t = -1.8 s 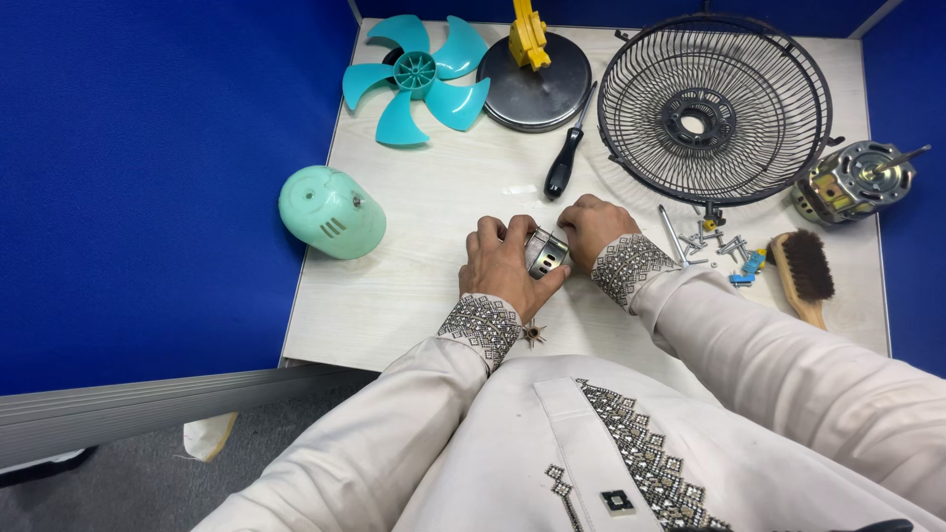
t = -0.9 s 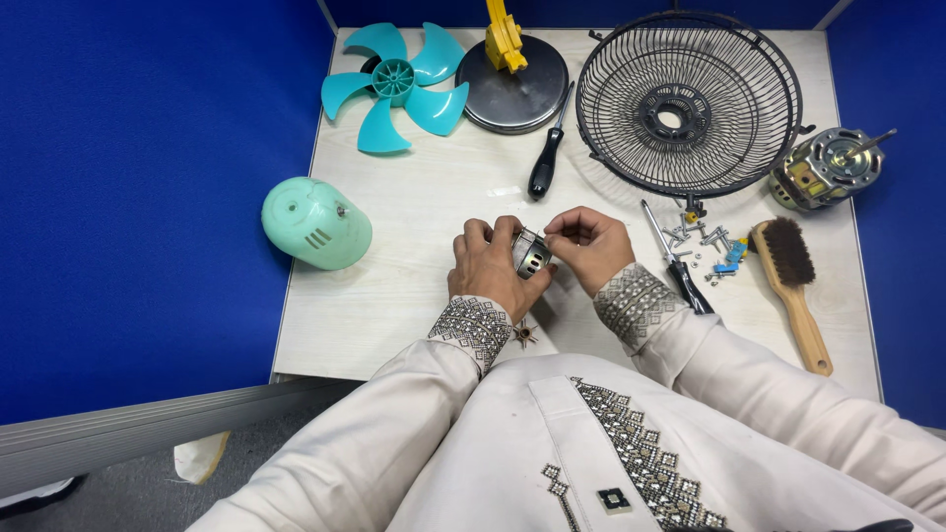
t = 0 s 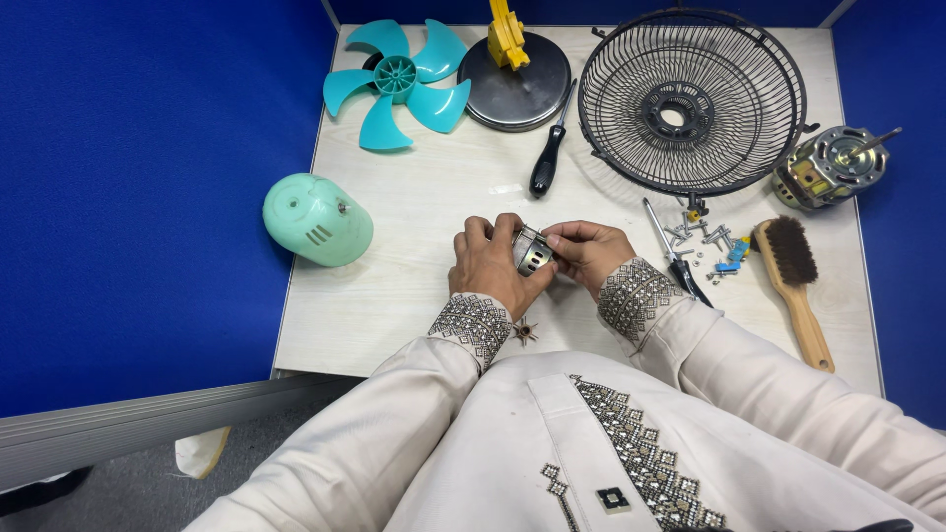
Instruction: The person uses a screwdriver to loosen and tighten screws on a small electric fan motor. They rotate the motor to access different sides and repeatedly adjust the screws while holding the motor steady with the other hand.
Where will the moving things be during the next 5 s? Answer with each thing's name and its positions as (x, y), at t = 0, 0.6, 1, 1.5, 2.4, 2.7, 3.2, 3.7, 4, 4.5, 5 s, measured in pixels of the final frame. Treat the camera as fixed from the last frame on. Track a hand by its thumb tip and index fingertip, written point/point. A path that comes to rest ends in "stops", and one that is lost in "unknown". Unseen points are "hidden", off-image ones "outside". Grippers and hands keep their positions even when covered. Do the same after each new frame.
left hand: (549, 276)/(517, 224) (549, 275)/(518, 227) (546, 274)/(518, 228) (550, 271)/(517, 227) (548, 273)/(515, 226) (555, 272)/(515, 226) (555, 269)/(515, 226) (550, 271)/(515, 223) (553, 273)/(516, 223) (550, 275)/(516, 227) (516, 297)/(528, 213)
right hand: (553, 239)/(547, 234) (552, 247)/(548, 238) (550, 245)/(549, 240) (559, 255)/(554, 219) (556, 260)/(566, 212) (550, 264)/(565, 213) (543, 258)/(546, 219) (538, 278)/(543, 234) (538, 277)/(542, 231) (549, 260)/(550, 228) (550, 309)/(547, 284)

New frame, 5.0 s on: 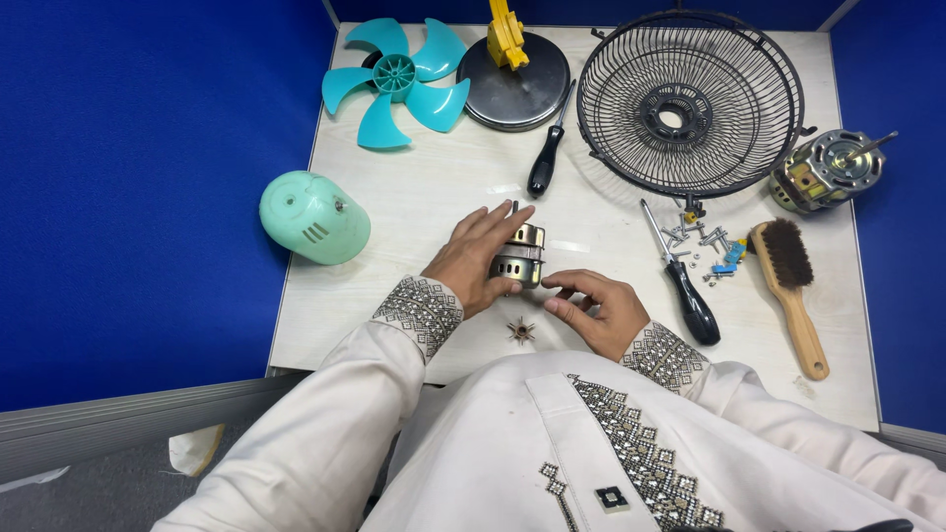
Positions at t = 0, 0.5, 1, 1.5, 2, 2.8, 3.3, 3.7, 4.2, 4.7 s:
small metal fan motor: (517, 256) (507, 253) (495, 244) stops
black-handled screwdriver with silver collar: (676, 267) (676, 273) (674, 272) (592, 305) (587, 292) (585, 284) (587, 268) (593, 260) stops
left hand: (514, 294)/(527, 211) (509, 306)/(484, 215) (474, 276)/(463, 206) (471, 269)/(469, 254) (472, 268)/(472, 257) (474, 265)/(474, 253) stops
right hand: (548, 306)/(545, 282) (665, 297)/(683, 272) (692, 313)/(689, 287) (632, 333)/(619, 300) (631, 318)/(614, 286) (624, 319)/(616, 278) (653, 271)/(650, 255) (657, 266)/(658, 248) (653, 262)/(651, 253) (662, 261)/(656, 264)

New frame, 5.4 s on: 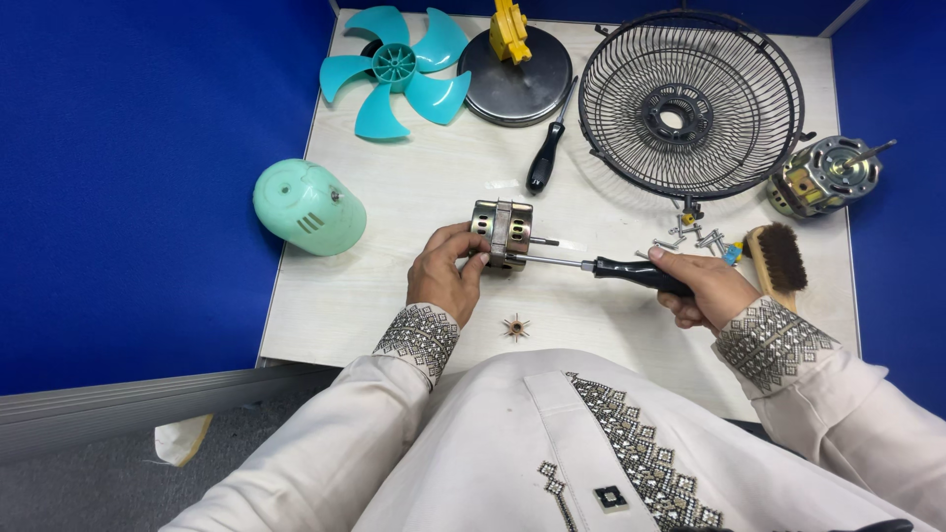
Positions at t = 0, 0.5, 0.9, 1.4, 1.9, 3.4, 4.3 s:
black-handled screwdriver with silver collar: (600, 267) (593, 269) (583, 279) (570, 303) (574, 296) (572, 287) (574, 278)
left hand: (481, 259)/(484, 249) (515, 287)/(478, 191) (528, 281)/(494, 195) (516, 274)/(487, 191) (520, 290)/(491, 195) (508, 284)/(485, 190) (508, 281)/(486, 188)
right hand: (659, 255)/(656, 284) (631, 300)/(623, 257) (622, 307)/(593, 269) (606, 311)/(587, 311) (597, 332)/(577, 285) (594, 314)/(574, 283) (600, 305)/(586, 270)

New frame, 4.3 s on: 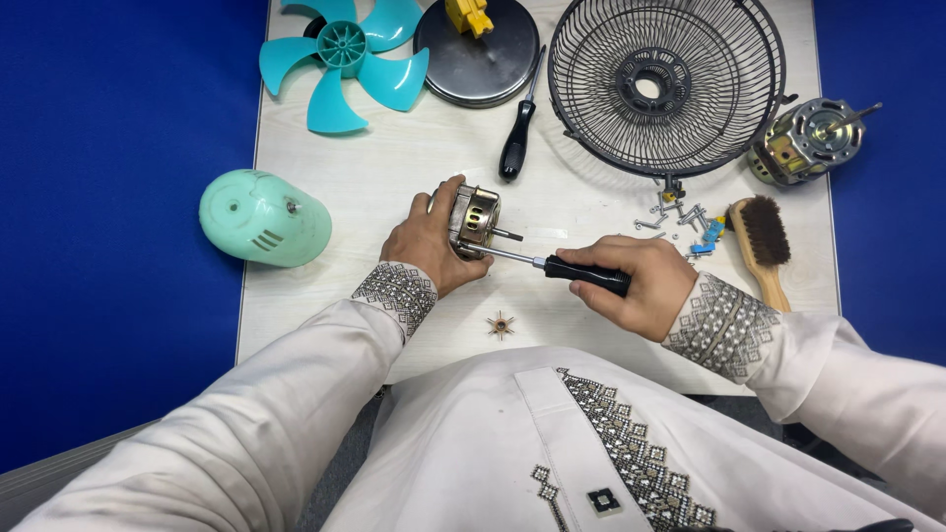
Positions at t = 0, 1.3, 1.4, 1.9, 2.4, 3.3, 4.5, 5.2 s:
small metal fan motor: (473, 220) (495, 228) (500, 224) (512, 228) (511, 234) (494, 230) (493, 224) (494, 222)
black-handled screwdriver with silver collar: (551, 266) (588, 269) (592, 265) (605, 269) (595, 269) (573, 278) stops
left hand: (485, 271)/(456, 174) (502, 271)/(460, 202) (517, 260)/(475, 202) (529, 264)/(491, 198) (523, 264)/(483, 206) (507, 257)/(475, 199) (507, 254)/(472, 190) (505, 251)/(469, 199)
right hand: (579, 293)/(563, 257) (620, 291)/(602, 271) (625, 290)/(607, 268) (628, 304)/(619, 261) (617, 306)/(598, 251) (611, 288)/(592, 287) (594, 272)/(583, 287) (599, 275)/(581, 285)

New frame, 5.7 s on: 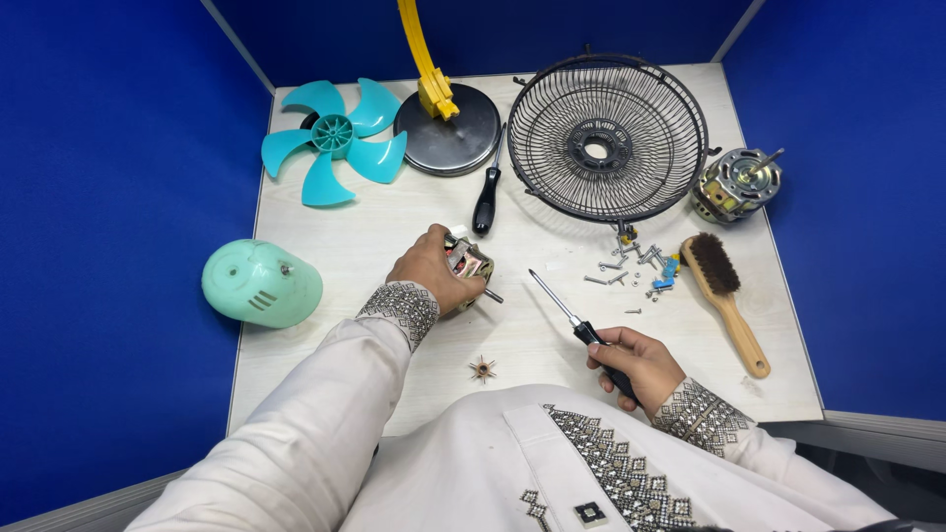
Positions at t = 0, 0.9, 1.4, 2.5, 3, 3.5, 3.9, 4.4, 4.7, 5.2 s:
small silver screw: hidden hidden hidden hidden hidden hidden hidden hidden (622, 311) (510, 286)
left hand: (482, 286)/(444, 240) (482, 283)/(440, 239) (479, 282)/(435, 240) (480, 279)/(432, 235) (483, 280)/(432, 236) (500, 277)/(431, 232) (497, 275)/(435, 232) (491, 307)/(439, 220) (484, 305)/(430, 239) (486, 311)/(422, 252)
right hand: (595, 349)/(590, 345) (602, 350)/(600, 345) (601, 350)/(598, 345) (603, 349)/(601, 346) (602, 354)/(602, 315) (619, 325)/(630, 303) (619, 267)/(613, 254) (633, 280)/(625, 262) (623, 309)/(627, 295) (519, 283)/(522, 279)

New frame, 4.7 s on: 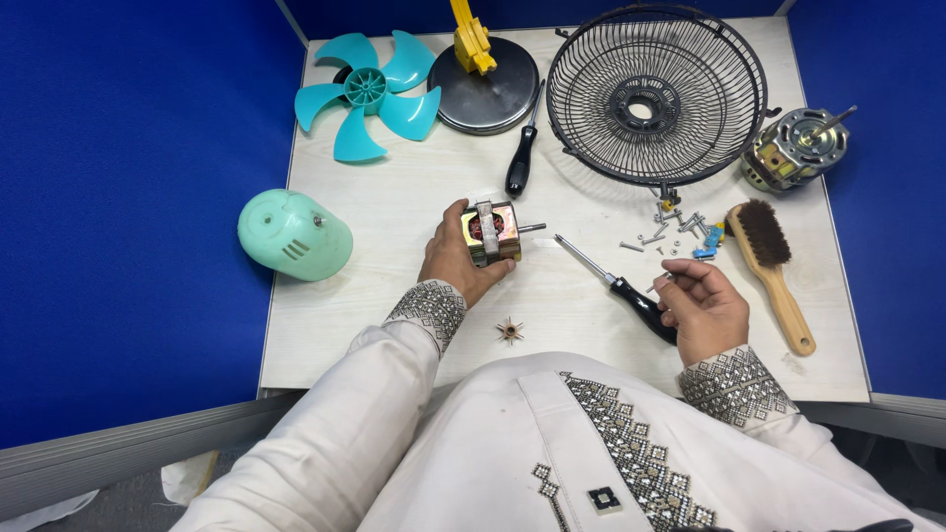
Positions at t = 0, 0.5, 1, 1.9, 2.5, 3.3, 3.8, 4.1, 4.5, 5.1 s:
small silver screw: (658, 284) (540, 252) (555, 324) stops
left hand: (512, 270)/(460, 198) (514, 276)/(451, 212) (520, 276)/(507, 201) stops
right hand: (659, 282)/(664, 268) (550, 248)/(554, 245) (555, 310)/(557, 307) (557, 318)/(558, 312) stops

